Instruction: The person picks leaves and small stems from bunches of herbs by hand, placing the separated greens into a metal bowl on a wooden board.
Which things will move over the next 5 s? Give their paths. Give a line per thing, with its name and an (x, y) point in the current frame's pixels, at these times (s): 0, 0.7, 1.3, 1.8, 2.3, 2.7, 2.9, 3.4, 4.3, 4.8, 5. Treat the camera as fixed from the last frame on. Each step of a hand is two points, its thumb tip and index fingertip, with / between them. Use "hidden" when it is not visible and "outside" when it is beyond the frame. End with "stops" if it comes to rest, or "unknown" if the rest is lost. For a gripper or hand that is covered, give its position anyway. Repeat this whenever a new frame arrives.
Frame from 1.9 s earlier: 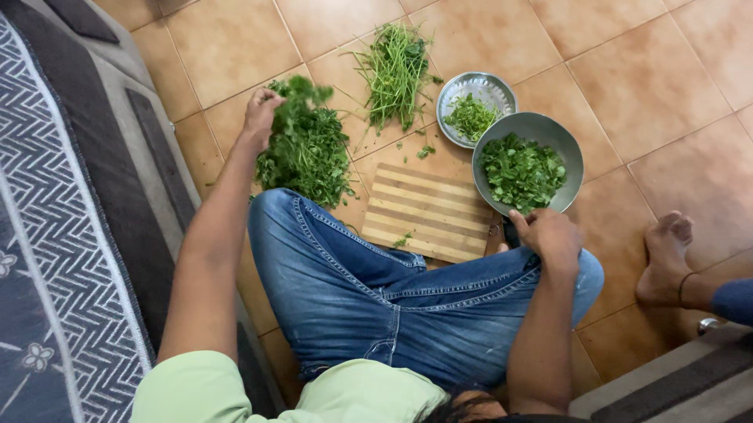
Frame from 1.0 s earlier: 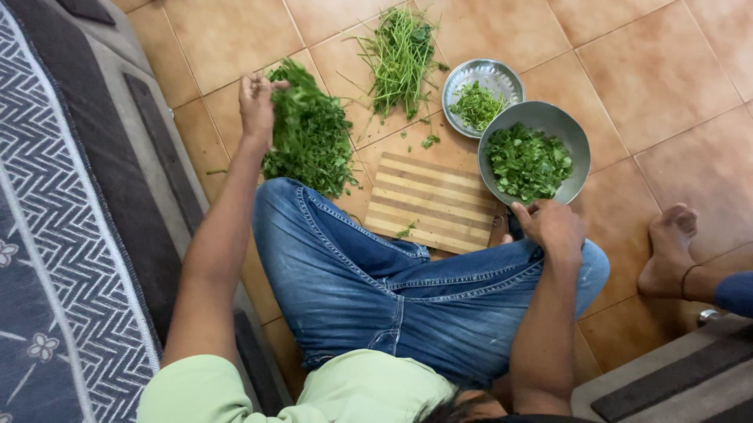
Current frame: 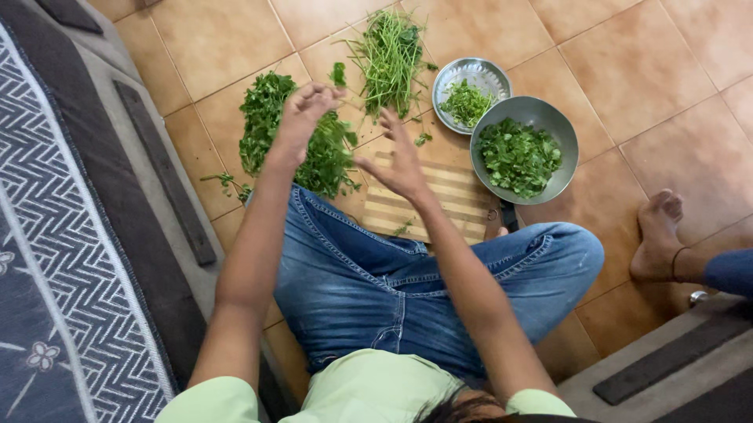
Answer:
pile of leafy coriander: (294, 141) (297, 123) (297, 123) (299, 118) (300, 120) (300, 114) (307, 120) stops
coriander sprig: hidden hidden (415, 124) (423, 147) (418, 162) (415, 162) (416, 162) (431, 162) (423, 144) stops
left hand: (330, 96)/(331, 98) (351, 45)/(355, 50) (402, 132)/(404, 122) (330, 136)/(328, 131) (351, 154)/(349, 154) (354, 140)/(351, 125) (381, 145)/(379, 132) (413, 209)/(414, 209) (426, 156)/(428, 155) (426, 151)/(428, 154) (427, 148)/(428, 152)
right hand: (358, 159)/(382, 113) (371, 170)/(386, 144) (428, 131)/(427, 129) (468, 152)/(469, 152) (442, 173)/(452, 166) (429, 165)/(435, 162) (430, 164)/(436, 160) (444, 161)/(450, 156) (437, 145)/(435, 132) (434, 146)/(431, 136) (434, 146)/(434, 142)

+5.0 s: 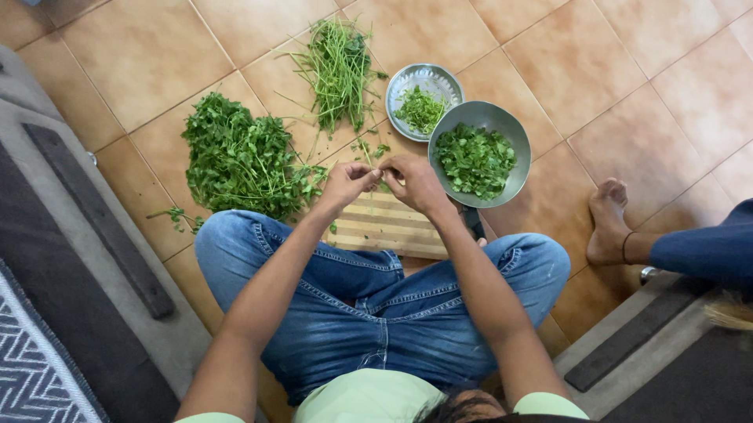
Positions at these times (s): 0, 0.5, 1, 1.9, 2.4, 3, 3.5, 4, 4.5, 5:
coriander sprig: (374, 165) (374, 164) (370, 168) (387, 172) (394, 158) (386, 162) (376, 156) (377, 161) stops
left hand: (378, 172)/(380, 176) (381, 175)/(383, 180) (374, 168)/(375, 173) (371, 173)/(373, 170) (377, 183)/(377, 159) (376, 168)/(376, 165) (375, 166)/(372, 163) (377, 171)/(378, 167) (371, 165)/(368, 163) (367, 164)/(363, 161)

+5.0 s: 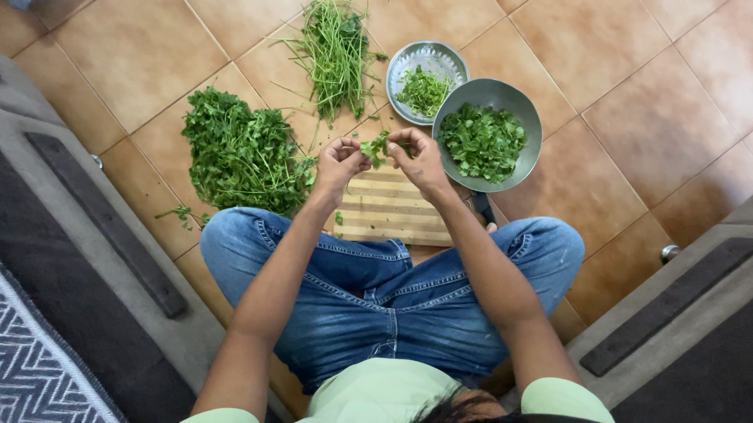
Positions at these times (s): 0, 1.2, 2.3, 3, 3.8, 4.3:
coriander sprig: (374, 148) (378, 159) (390, 142) (379, 156) stops
right hand: (388, 147)/(389, 141) (381, 151)/(376, 155) (407, 135)/(401, 135) (386, 150)/(383, 152) (379, 156)/(378, 153) (378, 161)/(380, 157)

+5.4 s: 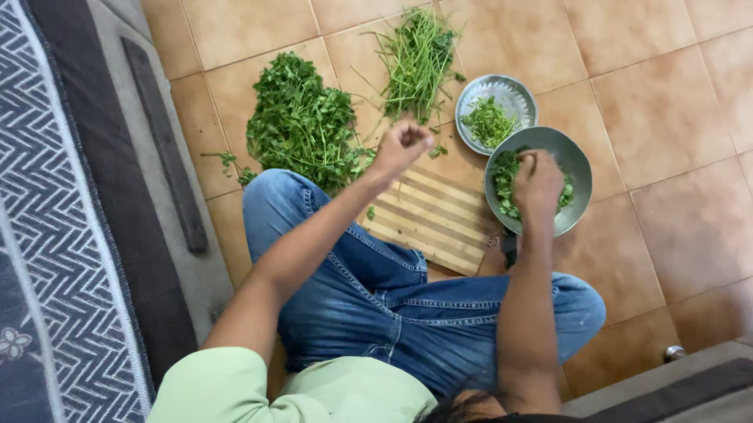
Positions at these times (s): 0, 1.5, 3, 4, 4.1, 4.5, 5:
coriander sprig: hidden hidden (442, 156) (441, 189) (440, 188) (440, 178) (440, 176)
left hand: (431, 140)/(428, 135) (299, 82)/(288, 81) (436, 156)/(440, 154) (438, 171)/(435, 171) (439, 168)/(437, 169) (434, 155)/(432, 157) (433, 151)/(430, 154)
right hand: (522, 157)/(519, 155) (504, 172)/(518, 164) (457, 164)/(454, 149) (453, 172)/(450, 170) (457, 168)/(453, 167) (450, 171)/(442, 171) (446, 178)/(442, 176)

